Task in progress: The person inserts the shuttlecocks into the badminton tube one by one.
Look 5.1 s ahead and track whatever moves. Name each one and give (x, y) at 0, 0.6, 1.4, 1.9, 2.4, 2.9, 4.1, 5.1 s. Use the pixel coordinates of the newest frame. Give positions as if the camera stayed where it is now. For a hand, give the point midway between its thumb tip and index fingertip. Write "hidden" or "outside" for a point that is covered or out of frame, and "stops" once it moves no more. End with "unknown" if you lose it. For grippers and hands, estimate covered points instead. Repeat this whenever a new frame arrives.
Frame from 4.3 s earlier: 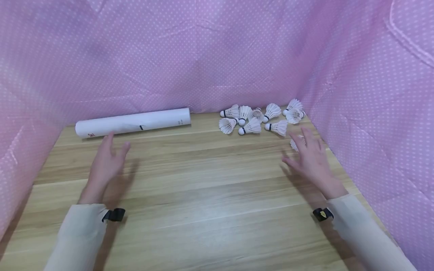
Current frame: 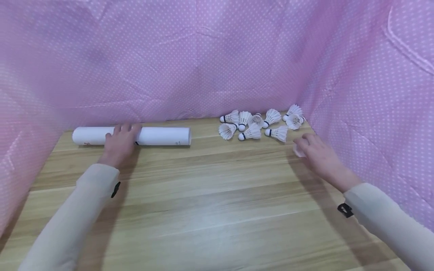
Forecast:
white badminton tube: (132, 136) (135, 149) (154, 166) (158, 162) (158, 162) (150, 170) (137, 167) (125, 159)
white feather shuttlecock: (299, 149) (286, 151) (275, 154) (274, 154) (274, 154) (273, 155) (271, 154) (269, 152)
left hand: (131, 131) (134, 149) (149, 164) (141, 140) (142, 138) (145, 142) (155, 153) (142, 146)
right hand: (299, 149) (286, 151) (277, 155) (277, 155) (277, 155) (276, 156) (274, 155) (272, 154)

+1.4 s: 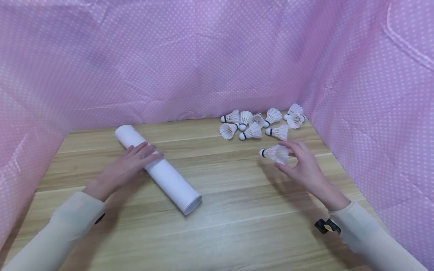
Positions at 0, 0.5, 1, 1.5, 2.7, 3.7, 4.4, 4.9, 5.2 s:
white badminton tube: (155, 166) (159, 162) (159, 162) (152, 171) (139, 168) (127, 160) (128, 160) (129, 155) (133, 147)
white feather shuttlecock: (275, 154) (274, 153) (274, 153) (273, 154) (271, 153) (269, 152) (270, 150) (270, 148) (268, 145)
left hand: (150, 164) (142, 141) (143, 139) (146, 143) (156, 153) (143, 147) (141, 153) (142, 150) (143, 145)
right hand: (278, 155) (277, 154) (277, 154) (276, 155) (274, 154) (273, 153) (277, 150) (278, 148) (277, 145)

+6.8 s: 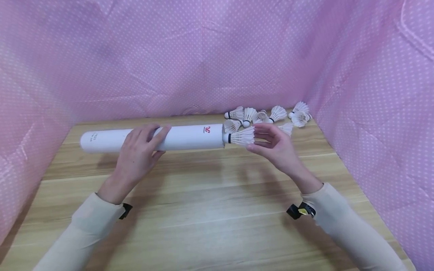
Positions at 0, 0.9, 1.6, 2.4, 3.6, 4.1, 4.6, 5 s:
white badminton tube: (153, 139) (160, 139) stops
white feather shuttlecock: (240, 137) (231, 140) stops
left hand: (163, 140) (170, 142) stops
right hand: (249, 137) (231, 140) stops

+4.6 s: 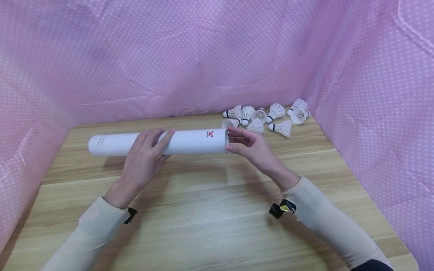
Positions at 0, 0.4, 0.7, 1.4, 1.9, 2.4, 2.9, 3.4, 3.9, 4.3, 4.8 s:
white badminton tube: (158, 142) (158, 143) (156, 143) (150, 145) stops
white feather shuttlecock: (227, 139) (227, 141) (225, 141) (217, 141) stops
left hand: (167, 145) (167, 145) (166, 145) (158, 148) stops
right hand: (225, 138) (227, 139) (236, 139) (283, 127) (292, 125) (290, 127) (289, 128) (289, 128) (290, 127) (291, 126) (293, 127)

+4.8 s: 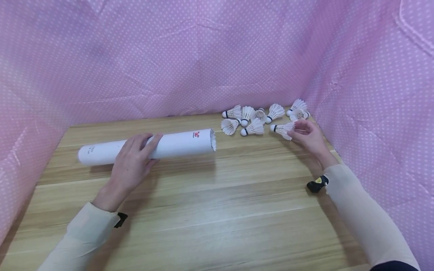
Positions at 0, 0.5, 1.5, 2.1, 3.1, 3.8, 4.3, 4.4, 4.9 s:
white badminton tube: (147, 147) (148, 147) (152, 148) (154, 148) (154, 149) (153, 150) (157, 149) stops
white feather shuttlecock: (283, 130) (277, 131) (248, 139) (229, 143) (224, 142) stops
left hand: (155, 150) (155, 150) (160, 150) (164, 151) stops
right hand: (293, 128) (287, 130) (259, 137) (239, 142) (229, 141) (227, 143) stops

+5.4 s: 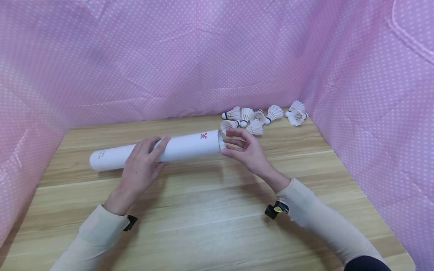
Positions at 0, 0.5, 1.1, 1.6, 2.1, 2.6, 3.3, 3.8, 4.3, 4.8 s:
white feather shuttlecock: (222, 141) (217, 143) (213, 143) stops
white feather shuttlecock: (254, 128) (254, 128) (254, 128) (250, 129) (244, 134) (243, 136) (243, 135) (243, 135) stops
right hand: (223, 142) (233, 140) (266, 123) (260, 133) (252, 145) (252, 136) (247, 136) (247, 136) (248, 136) (254, 133)

